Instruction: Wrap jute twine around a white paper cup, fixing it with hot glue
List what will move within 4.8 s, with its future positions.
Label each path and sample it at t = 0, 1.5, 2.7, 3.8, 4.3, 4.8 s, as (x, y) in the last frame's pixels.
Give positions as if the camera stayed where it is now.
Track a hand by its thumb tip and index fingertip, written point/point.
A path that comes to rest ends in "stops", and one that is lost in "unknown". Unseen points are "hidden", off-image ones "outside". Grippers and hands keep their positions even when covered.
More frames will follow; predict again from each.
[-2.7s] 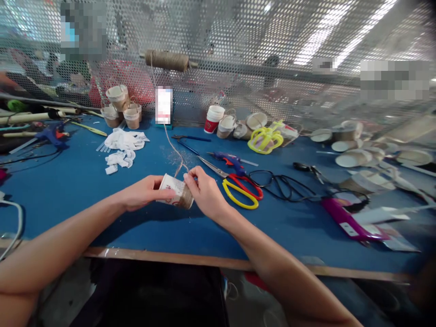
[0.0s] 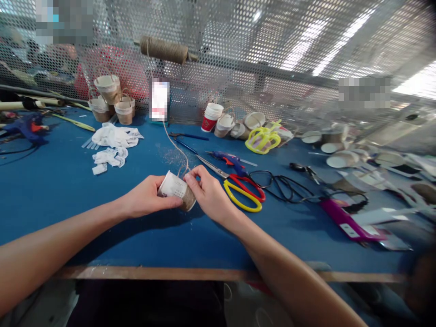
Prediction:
white paper cup partly wrapped in twine: (178, 191) (171, 184) stops
blue hot glue gun: (231, 162) (230, 159) (219, 181) (219, 189) (220, 194) (223, 189)
strand of jute twine: (185, 158) (166, 150) (170, 153) (169, 155) (169, 155) (172, 156)
left hand: (183, 203)/(184, 195) (175, 192)/(179, 187) (175, 192)/(178, 188) (176, 192)/(181, 184) (176, 192)/(183, 185) (174, 196)/(179, 191)
right hand: (186, 175)/(189, 181) (229, 161)/(231, 160) (206, 191)/(221, 201) (210, 194)/(211, 206) (213, 198)/(208, 209) (215, 194)/(214, 202)

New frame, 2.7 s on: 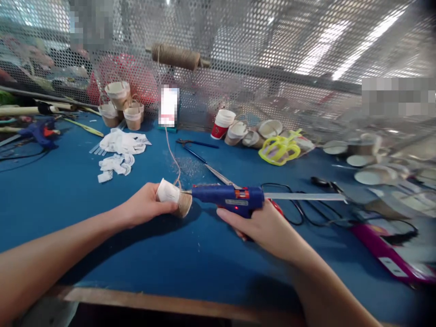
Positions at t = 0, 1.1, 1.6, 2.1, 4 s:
blue hot glue gun: (230, 198) (229, 208) (229, 214) (233, 207) (235, 205)
left hand: (180, 207)/(184, 202) (181, 208)/(188, 198) (182, 208)/(189, 199) (179, 212)/(185, 206) (178, 216)/(181, 211)
right hand: (216, 210)/(233, 223) (220, 214)/(221, 227) (224, 219)/(217, 230) (226, 214)/(224, 222) (227, 212)/(230, 225)

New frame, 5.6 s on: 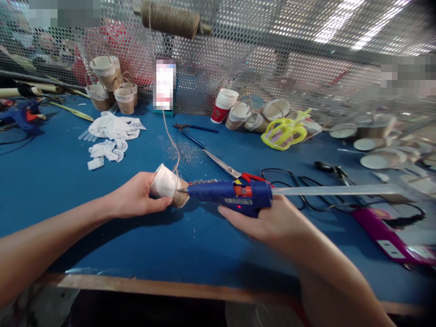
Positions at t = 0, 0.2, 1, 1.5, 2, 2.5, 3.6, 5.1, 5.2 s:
white paper cup partly wrapped in twine: (170, 186) (170, 186) (170, 181) (174, 186) (185, 210) (189, 220) (180, 202) (182, 205) (182, 205)
blue hot glue gun: (234, 194) (233, 196) (255, 141) (256, 164) stops
strand of jute twine: (176, 151) (176, 151) (175, 145) (180, 149) (181, 157) (222, 140) (201, 163) (180, 166) (180, 166)
left hand: (175, 202)/(184, 194) (175, 202)/(184, 192) (171, 193)/(170, 191) (172, 202)/(175, 197) (181, 227)/(188, 225) (184, 237)/(187, 237) (184, 219)/(183, 206) (183, 225)/(186, 218) (182, 225)/(185, 218)
right hand: (227, 209)/(219, 210) (223, 208)/(220, 210) (252, 147)/(253, 160) (204, 153)/(201, 166) (200, 154)/(198, 168) (219, 145)/(220, 151) (203, 169)/(206, 173) (191, 178)/(195, 183) (190, 178)/(194, 184)

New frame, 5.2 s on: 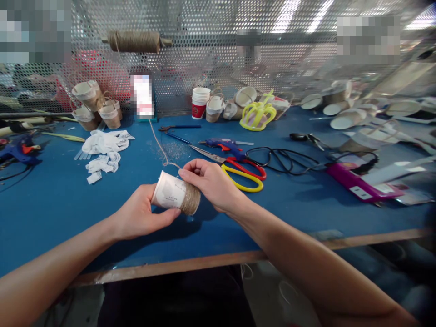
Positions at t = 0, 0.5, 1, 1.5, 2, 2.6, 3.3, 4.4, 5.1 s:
white paper cup partly wrapped in twine: (176, 194) (177, 194) (173, 185) (169, 177) (164, 179) (164, 179) (166, 182) stops
blue hot glue gun: (228, 147) (228, 147) (228, 147) (228, 147) (228, 147) (225, 146) (209, 146) (213, 169) (214, 171)
strand of jute twine: (168, 163) (167, 163) (162, 158) (157, 151) (150, 152) (145, 148) (150, 151) stops
left hand: (179, 211)/(182, 205) (180, 210)/(182, 203) (174, 202)/(178, 193) (170, 185)/(172, 172) (171, 189)/(171, 180) (170, 190)/(169, 184) (171, 191)/(173, 186) (172, 193)/(175, 188) (173, 190)/(179, 181)
right hand: (178, 170)/(183, 175) (178, 170)/(183, 176) (181, 160)/(178, 175) (176, 174)/(177, 164) (167, 194)/(172, 173) (225, 149)/(230, 148) (205, 166)/(203, 167) (208, 178)/(224, 191) (207, 180)/(219, 190)

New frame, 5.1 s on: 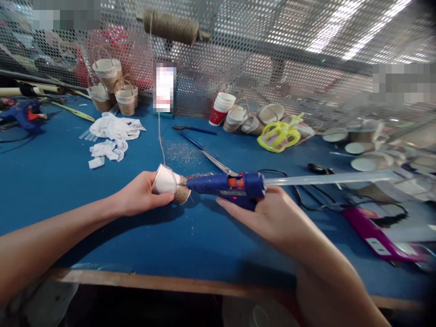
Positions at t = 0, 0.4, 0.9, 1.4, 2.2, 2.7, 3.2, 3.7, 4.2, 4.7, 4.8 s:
left hand: (178, 196)/(185, 186) (178, 196)/(185, 186) (177, 198)/(180, 193) stops
right hand: (219, 195)/(229, 209) (220, 198)/(225, 207) (219, 193)/(246, 216) (220, 192)/(242, 213) (217, 189)/(245, 209) (219, 192)/(248, 212) (223, 194)/(249, 214) (223, 194)/(256, 218) (222, 198)/(260, 222) (223, 196)/(248, 217) (224, 193)/(250, 215)

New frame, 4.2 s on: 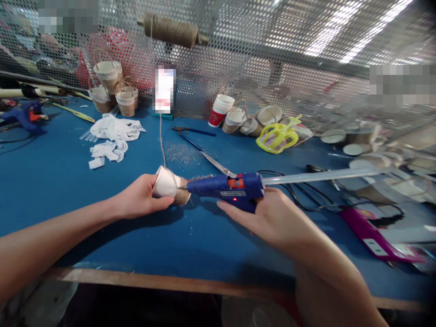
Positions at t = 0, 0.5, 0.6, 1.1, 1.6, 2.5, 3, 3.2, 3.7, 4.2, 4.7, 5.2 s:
white paper cup partly wrapped in twine: (172, 186) (172, 186) (172, 187) (173, 187) (173, 187) (173, 187) (173, 185) (173, 184) (174, 187) (179, 197) (179, 199) (179, 203)
blue hot glue gun: (229, 187) (229, 187) (230, 185) (226, 179) (228, 181) (228, 179) (224, 168) (239, 148) (235, 151) (247, 168) stops
strand of jute twine: (163, 152) (163, 151) (163, 151) (163, 152) (164, 151) (164, 152) (162, 148) (159, 146) (161, 146) (165, 150) (187, 164) (192, 158)
left hand: (177, 199)/(181, 194) (176, 200)/(183, 193) (176, 200)/(180, 194) (174, 202)/(177, 197) (176, 201)/(178, 195) (175, 202)/(178, 196) (175, 199)/(178, 195) (175, 197)/(181, 191) (176, 200)/(178, 194) (175, 214)/(180, 212) (178, 215)/(178, 211) (180, 221)/(179, 212)
right hand: (221, 198)/(257, 222) (221, 196)/(246, 217) (222, 194)/(248, 214) (217, 190)/(245, 210) (219, 193)/(247, 212) (218, 193)/(247, 212) (213, 183)/(220, 187) (231, 157)/(238, 163) (235, 152)/(240, 161) (172, 175)/(166, 184) (193, 168)/(193, 165) (197, 171)/(195, 165)

